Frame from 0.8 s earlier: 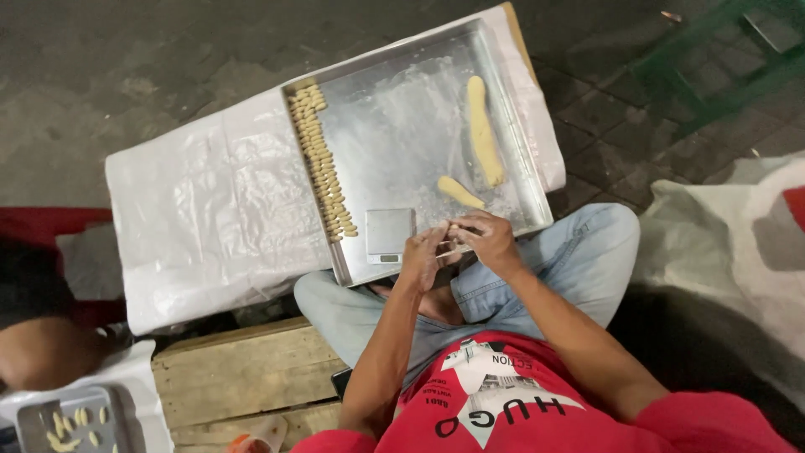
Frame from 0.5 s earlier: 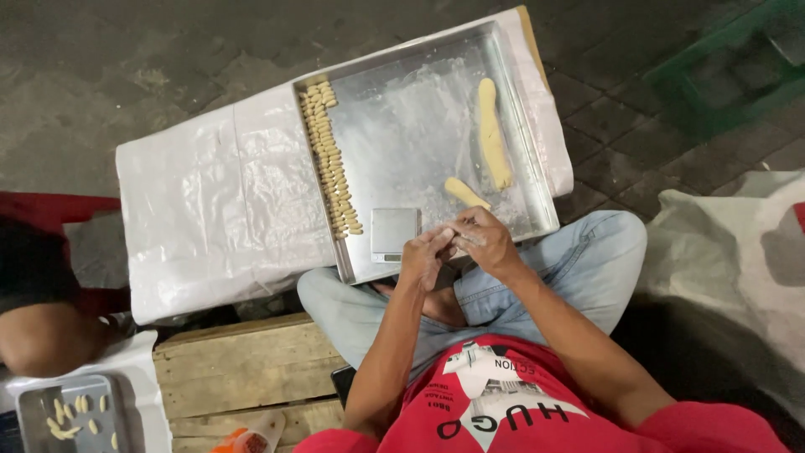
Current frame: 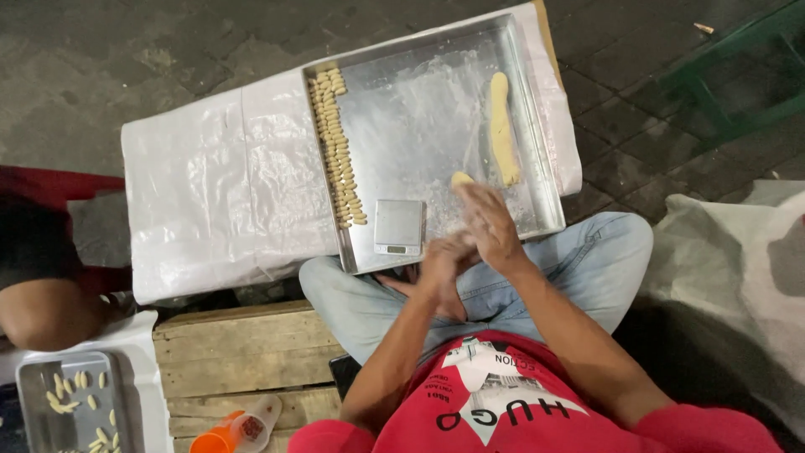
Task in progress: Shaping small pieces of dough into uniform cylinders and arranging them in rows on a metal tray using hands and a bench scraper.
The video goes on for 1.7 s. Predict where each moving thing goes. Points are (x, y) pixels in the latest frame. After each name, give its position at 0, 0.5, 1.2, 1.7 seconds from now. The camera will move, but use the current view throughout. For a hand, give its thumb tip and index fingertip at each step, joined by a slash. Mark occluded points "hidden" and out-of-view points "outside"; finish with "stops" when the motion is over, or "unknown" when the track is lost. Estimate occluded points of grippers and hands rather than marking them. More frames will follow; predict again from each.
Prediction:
left hand: (473, 233)/(477, 225) (443, 209)/(468, 200) (454, 220)/(467, 190) (468, 211)/(477, 190)
right hand: (464, 227)/(457, 193) (458, 223)/(452, 170) (481, 184)/(483, 140) (503, 150)/(508, 119)

